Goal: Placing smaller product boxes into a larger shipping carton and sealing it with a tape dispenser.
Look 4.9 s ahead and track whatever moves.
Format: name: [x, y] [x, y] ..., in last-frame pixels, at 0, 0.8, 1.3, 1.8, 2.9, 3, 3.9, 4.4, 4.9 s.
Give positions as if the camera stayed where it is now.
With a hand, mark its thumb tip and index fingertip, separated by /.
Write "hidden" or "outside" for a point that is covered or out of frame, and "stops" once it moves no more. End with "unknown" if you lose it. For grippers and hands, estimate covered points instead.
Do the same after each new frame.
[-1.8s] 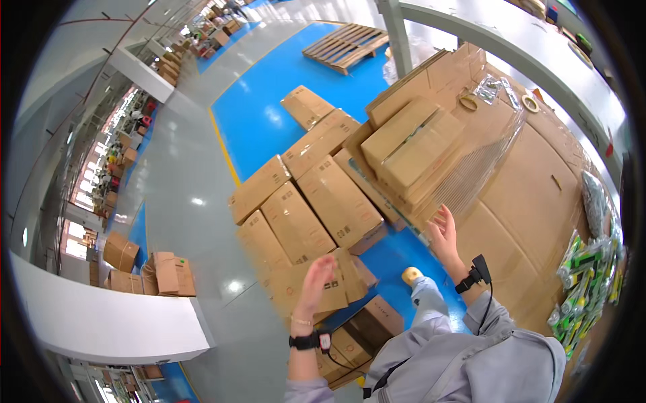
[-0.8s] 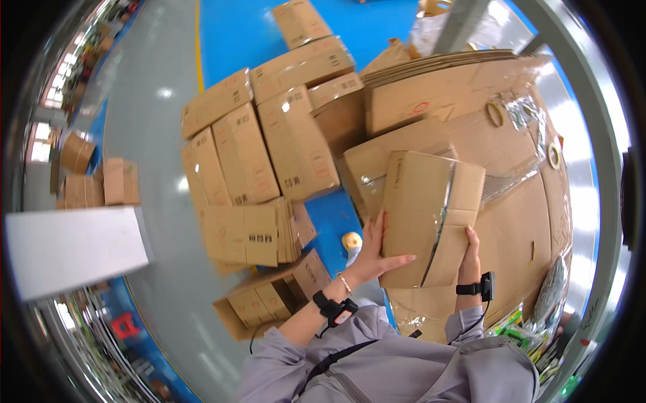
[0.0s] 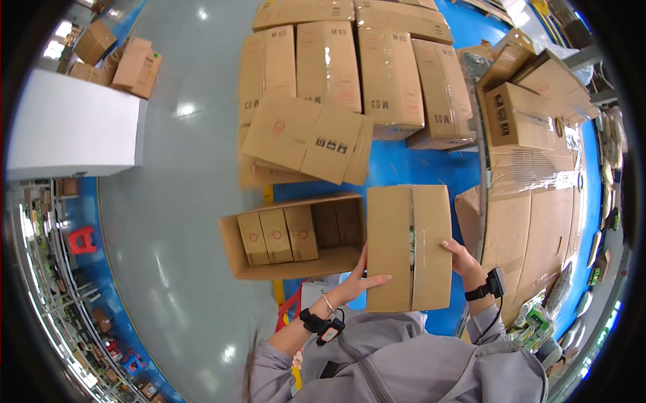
small taped cardboard product box: [409, 248] [354, 235] [351, 234] [349, 235] [327, 227] stops
small taped cardboard product box: [521, 118] [521, 118] [521, 118] [521, 118] [521, 118] [521, 118] [521, 118] [518, 131] [522, 162]
left hand: [385, 279]/[371, 240] [333, 233]/[336, 241] [329, 224]/[332, 229] [326, 219]/[330, 223] [273, 333]/[314, 300] outside [454, 108]/[452, 104] [492, 93]/[479, 90] [494, 167]/[477, 156]
right hand: [442, 239]/[426, 234] [354, 227]/[386, 215] [342, 246]/[372, 218] [345, 237]/[369, 211] [331, 262]/[331, 241] [347, 254]/[346, 239] [515, 173]/[523, 170] [531, 169]/[524, 162] [533, 177]/[521, 167]

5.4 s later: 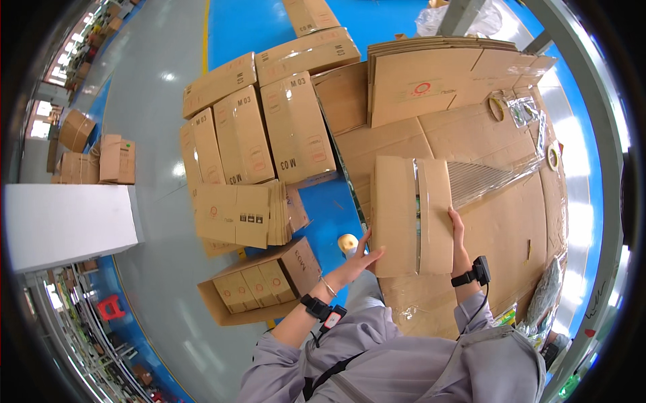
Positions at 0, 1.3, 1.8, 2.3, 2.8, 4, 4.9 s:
small taped cardboard product box: [412, 216] [268, 305] [278, 294] [290, 289] [293, 282] [290, 285] [284, 283]
left hand: [382, 250]/[371, 230] [268, 316]/[284, 317] [274, 294]/[283, 297] [293, 287]/[307, 291] [298, 272]/[303, 266] [296, 273]/[303, 271] [295, 277]/[301, 275]
right hand: [450, 206]/[433, 203] [281, 288]/[294, 287] [284, 291]/[308, 276] [289, 299]/[300, 268] [290, 300]/[301, 275] [288, 299]/[296, 271] [285, 306]/[283, 287]

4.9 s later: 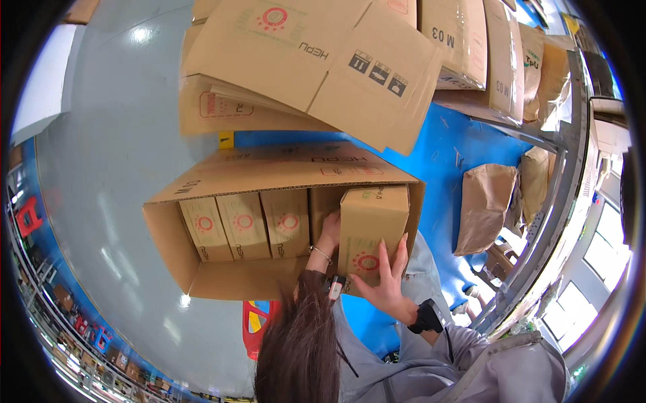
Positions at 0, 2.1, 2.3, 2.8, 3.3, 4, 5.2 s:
small taped cardboard product box: [372, 232] [378, 230] [377, 228] [364, 233] [372, 217] [377, 226] [385, 226]
left hand: [350, 214]/[353, 209] [392, 236]/[353, 213] [398, 234]/[362, 215] [362, 218]/[343, 205] [347, 149]/[349, 156] [368, 191]/[358, 197] [379, 195]/[364, 191]
right hand: [357, 275]/[379, 243] [390, 251]/[405, 219] [393, 247]/[403, 220] [374, 253]/[392, 220] [345, 253]/[392, 206] [355, 250]/[398, 212] [373, 226]/[390, 205]

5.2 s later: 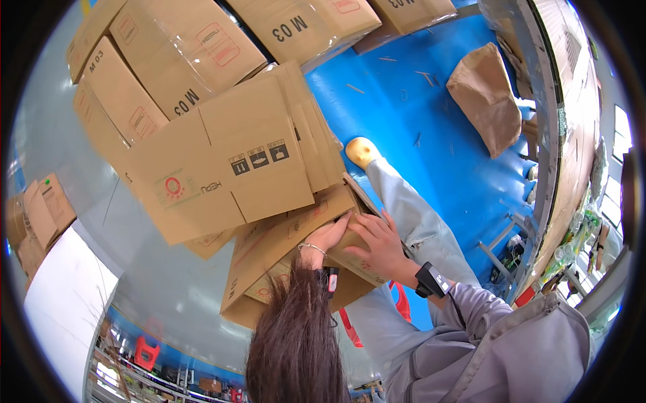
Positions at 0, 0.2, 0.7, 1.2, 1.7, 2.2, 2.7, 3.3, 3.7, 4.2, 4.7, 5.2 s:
small taped cardboard product box: [357, 245] [359, 249] [364, 251] [369, 253] [369, 259] [366, 258] [364, 256] [368, 250] [371, 252] [369, 242] [370, 235] [361, 236]
left hand: [348, 211]/[342, 208] [353, 212]/[346, 206] [363, 205]/[356, 200] [364, 206]/[359, 204] [356, 213]/[355, 214] [355, 209]/[353, 209] [350, 210]/[350, 207] [347, 202]/[342, 197] [359, 199]/[354, 197] [356, 194]/[348, 192] [356, 188]/[345, 184] [343, 251]/[330, 243]
right hand: [349, 250]/[353, 227] [354, 252]/[358, 230] [355, 251]/[357, 228] [373, 233]/[370, 207] [370, 236]/[362, 213] [359, 216]/[356, 206] [355, 214]/[352, 200] [354, 204]/[350, 197] [364, 207]/[360, 199] [354, 241]/[370, 216] [355, 231]/[369, 205] [397, 246]/[395, 230]

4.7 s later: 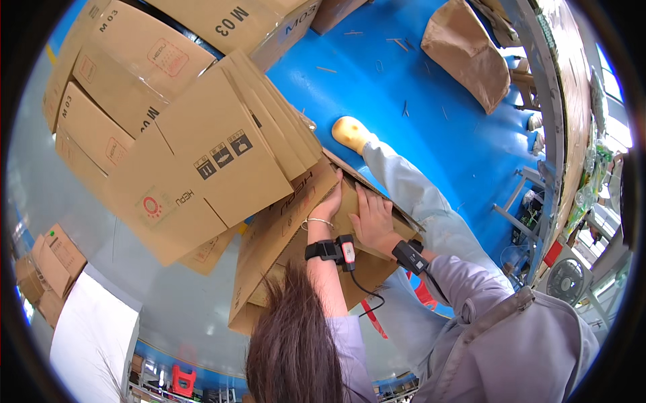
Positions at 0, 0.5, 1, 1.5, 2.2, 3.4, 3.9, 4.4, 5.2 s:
small taped cardboard product box: [367, 219] [357, 221] [357, 221] [357, 221] [361, 209] [360, 200] [360, 208] stops
left hand: [341, 169]/[331, 169] [338, 242]/[323, 235] [340, 232]/[332, 233] [343, 215]/[334, 215] [353, 195]/[341, 204] [340, 204]/[319, 210] [323, 191]/[315, 195] [325, 187]/[313, 191] [333, 216]/[323, 225]
right hand: [350, 217]/[360, 185] [399, 224]/[392, 206] [431, 204]/[426, 183] [406, 203]/[394, 178] [413, 193]/[399, 178] [421, 192]/[406, 175] [429, 194]/[415, 179] [434, 189]/[423, 175] [435, 194]/[424, 180]

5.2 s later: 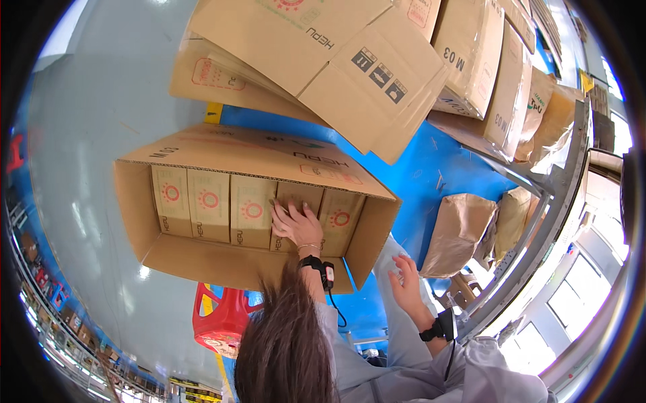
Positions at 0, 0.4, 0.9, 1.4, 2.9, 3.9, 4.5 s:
left hand: [303, 205]/[288, 201] [266, 189]/[244, 187] [268, 190]/[248, 184] [296, 188]/[270, 188] [251, 184]/[223, 185] [263, 185]/[237, 184] [261, 183]/[234, 183]
right hand: [392, 273]/[395, 258] [387, 274]/[390, 259] [377, 279]/[378, 265] [392, 280]/[394, 266] [378, 282]/[378, 269] [366, 258]/[389, 236] [307, 195]/[311, 187]

